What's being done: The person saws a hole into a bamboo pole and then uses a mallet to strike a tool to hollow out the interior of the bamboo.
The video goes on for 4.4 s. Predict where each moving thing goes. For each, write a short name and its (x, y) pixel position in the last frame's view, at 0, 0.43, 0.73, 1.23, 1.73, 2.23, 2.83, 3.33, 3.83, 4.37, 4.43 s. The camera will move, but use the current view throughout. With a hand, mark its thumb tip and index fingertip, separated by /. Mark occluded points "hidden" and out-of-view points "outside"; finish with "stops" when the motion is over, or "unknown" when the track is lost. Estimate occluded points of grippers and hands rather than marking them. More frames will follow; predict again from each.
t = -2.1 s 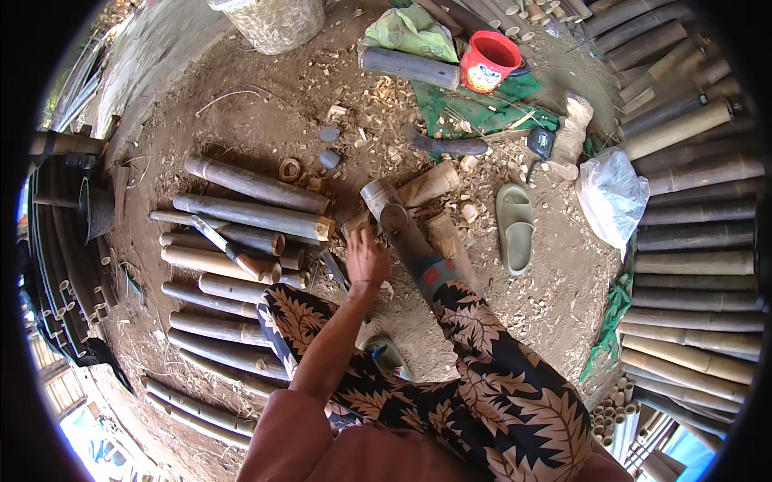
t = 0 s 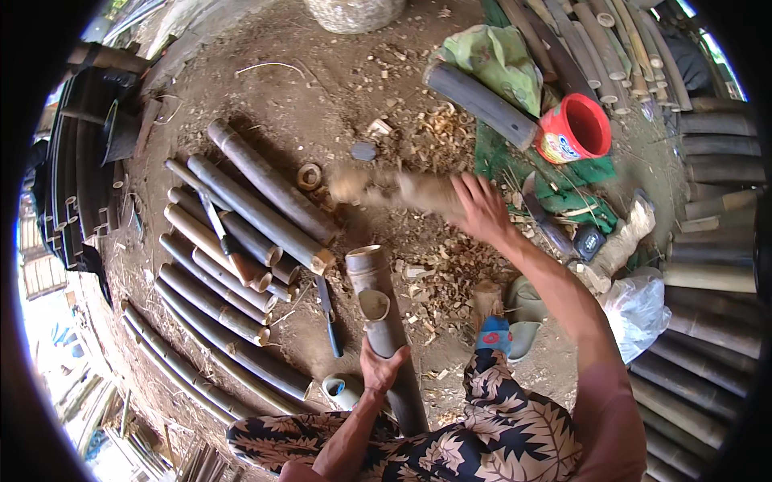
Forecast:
thick brown bamboo tube with notched opening: (386, 331) (383, 330) (377, 331) (414, 326) (427, 320) (417, 330) (420, 292) stops
pale bamboo piece with jagged hole: (408, 190) (389, 118) stops
short dark gray bamboo log: (480, 104) (476, 97) (430, 228) (388, 262) (398, 257) (431, 257) (392, 261) stops
long gray bamboo pole with trimmed end: (261, 213) (261, 213) (261, 213) (261, 213) (261, 213) (261, 213) (261, 213) (271, 206) (181, 320) (191, 276) (190, 254)
machete with wooden handle: (224, 237) (224, 237) (224, 237) (224, 237) (224, 237) (224, 237) (224, 237) (224, 237) (224, 237) (243, 205) (275, 183)
left hand: (407, 348)/(382, 332) (403, 344)/(380, 329) (395, 344)/(375, 329) (425, 333)/(418, 314) (403, 304)/(395, 278) (383, 281)/(369, 244) (415, 268)/(391, 257) (316, 240)/(326, 235) (199, 366)/(214, 327) (215, 307)/(205, 290) (219, 297)/(206, 279)
right hand: (447, 221)/(456, 179) (502, 141)/(520, 107) (470, 257)/(470, 211) (460, 267)/(451, 233) (421, 365)/(438, 330) (440, 367)/(443, 354) (489, 409)/(494, 406) (491, 362)/(496, 355) (266, 265)/(272, 233) (316, 253)/(314, 223) (344, 249)/(346, 215)

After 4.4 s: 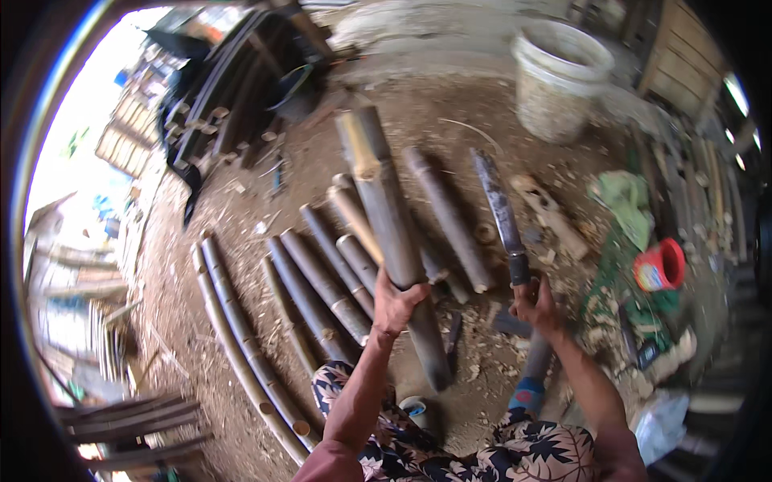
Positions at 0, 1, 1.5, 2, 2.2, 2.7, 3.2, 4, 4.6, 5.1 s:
long gray bamboo pole with trimmed end: (394, 241) (514, 351) (524, 344) (489, 339) (461, 241) (441, 214) (433, 223) stops
machete with wooden handle: (508, 229) (659, 318) (610, 351) (619, 353) (663, 335) (676, 293) (576, 271) (517, 303) (513, 307) (509, 307)
wooden club mallet: (574, 378) (574, 378) (574, 378) (574, 378) (574, 378) (574, 378) (574, 378) (660, 340) (594, 292) (660, 287)
left hand: (424, 285)/(406, 267) (555, 370)/(527, 312) (564, 371)/(540, 309) (521, 343)/(515, 296) (511, 269)/(483, 254) (468, 237)/(452, 229) (555, 324)/(553, 317) (500, 305)/(476, 300) (494, 311)/(469, 304) (495, 314)/(470, 307)
right hand: (515, 295)/(520, 273) (639, 361)/(639, 349) (619, 372)/(623, 366) (633, 368)/(635, 358) (666, 360)/(670, 339) (683, 304)/(682, 290) (563, 393)/(598, 373) (631, 397)/(645, 369) (597, 334)/(619, 293) (638, 296)/(660, 269)

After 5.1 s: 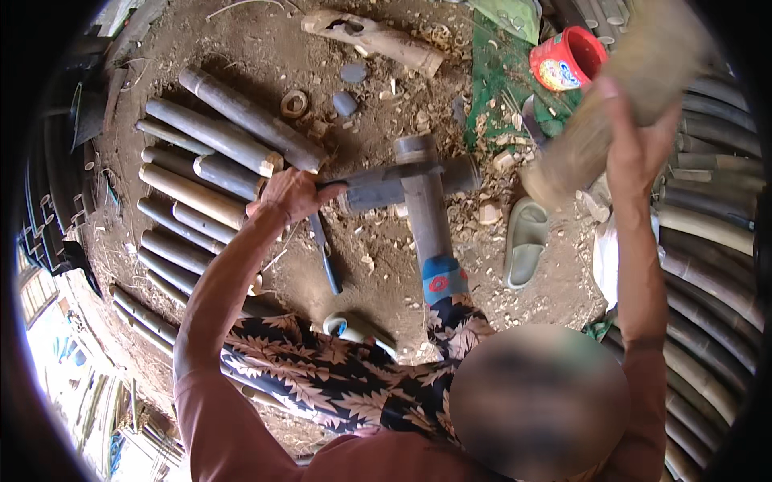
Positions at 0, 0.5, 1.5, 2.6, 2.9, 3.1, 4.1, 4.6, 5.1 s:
machete with wooden handle: (362, 177) (368, 175) (378, 212) (374, 225) (374, 219) (366, 220) (356, 221) (373, 209) (362, 211)
wooden club mallet: (613, 108) (504, 155) (576, 164) (447, 283) (462, 302) (492, 220) (481, 225) (482, 324) (488, 234)
left hand: (353, 189)/(325, 190) (354, 187)/(323, 192) (338, 229)/(330, 223) (339, 238)/(331, 233) (340, 229)/(331, 224) (331, 238)/(322, 234) (340, 225)/(331, 220) (343, 220)/(335, 214) (351, 219)/(335, 204)
right hand: (567, 120)/(597, 74) (534, 205)/(549, 151) (559, 229)/(585, 174) (510, 257)/(500, 218) (502, 259)/(492, 250) (501, 228)/(492, 209) (527, 235)/(513, 211) (499, 277)/(498, 262) (531, 248)/(527, 204)

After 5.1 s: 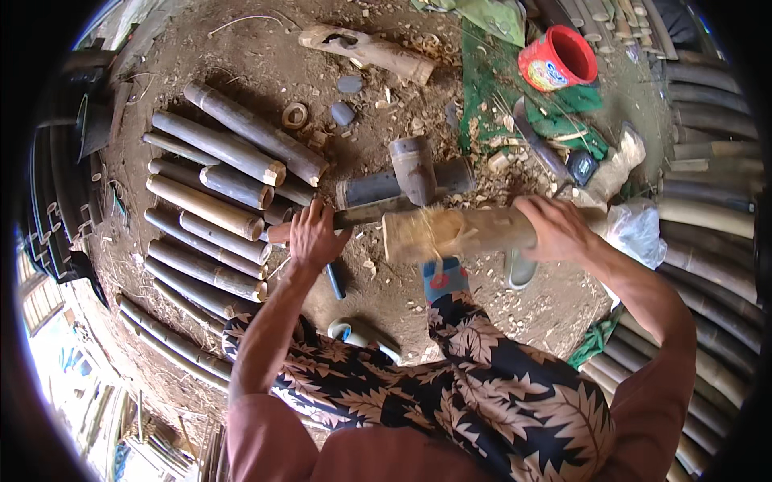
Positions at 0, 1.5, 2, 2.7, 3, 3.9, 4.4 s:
machete with wooden handle: (358, 217) (358, 182) (357, 174) (352, 202) (370, 230) (370, 211) (284, 145)
wooden club mallet: (482, 231) (477, 160) (460, 101) (472, 125) (478, 114) (463, 253) (485, 219)
left hand: (348, 225)/(332, 212) (337, 192)/(309, 197) (333, 195)/(306, 206) (337, 216)/(315, 212) (343, 248)/(332, 234) (334, 225)/(325, 217) (316, 174)/(312, 196)
right hand: (525, 242)/(516, 197) (503, 229)/(522, 172) (488, 176)/(505, 121) (488, 192)/(503, 128) (502, 185)/(515, 121) (486, 218)/(469, 209) (515, 247)/(523, 211)

